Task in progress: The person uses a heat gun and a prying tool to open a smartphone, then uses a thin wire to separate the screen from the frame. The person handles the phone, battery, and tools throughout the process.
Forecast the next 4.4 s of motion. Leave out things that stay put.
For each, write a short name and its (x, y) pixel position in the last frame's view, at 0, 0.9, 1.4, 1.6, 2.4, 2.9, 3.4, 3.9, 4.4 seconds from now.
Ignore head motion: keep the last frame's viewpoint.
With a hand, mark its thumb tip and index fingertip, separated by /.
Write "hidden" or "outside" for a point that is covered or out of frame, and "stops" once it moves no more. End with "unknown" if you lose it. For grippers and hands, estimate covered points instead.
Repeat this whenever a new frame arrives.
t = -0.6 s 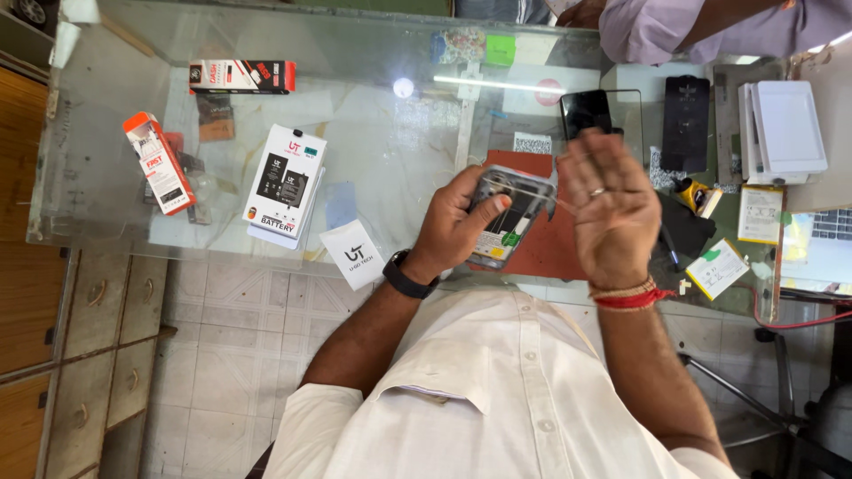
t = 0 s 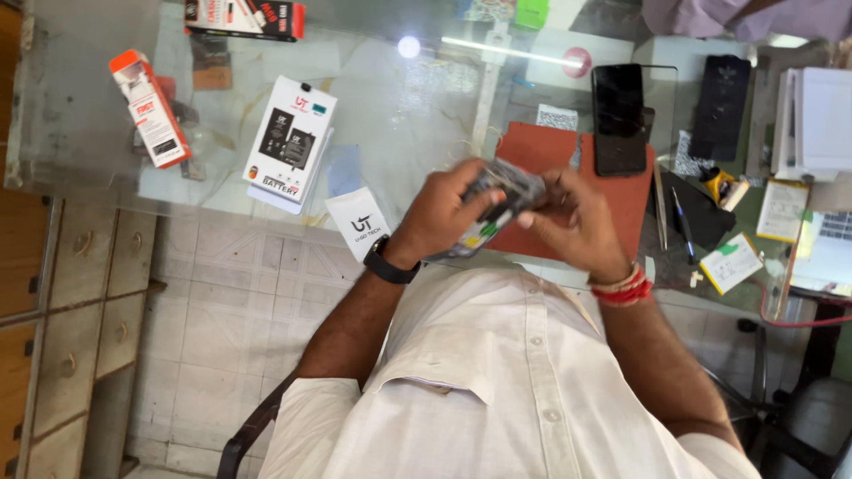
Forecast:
opened smartphone with exposed internals: (495, 208) (466, 184) (479, 197) (461, 223) (394, 192) (407, 193) (488, 212) (519, 216) (542, 235)
thin tan rubber band: hidden (483, 140) (483, 140) (483, 140) hidden hidden hidden hidden (560, 226)
left hand: (498, 199)/(494, 187) (460, 215)/(462, 140) (444, 222)/(416, 138) (453, 243)/(447, 207) (380, 174)/(383, 167) (397, 170)/(408, 162) (482, 188)/(498, 176) (522, 200)/(534, 186) (534, 238)/(558, 208)
right hand: (514, 221)/(521, 188) (506, 204)/(512, 198) (496, 216)/(499, 207) (478, 238)/(478, 223) (473, 150)/(473, 150) (470, 149)/(471, 145) (522, 173)/(520, 186) (579, 221)/(568, 206) (528, 273)/(547, 195)

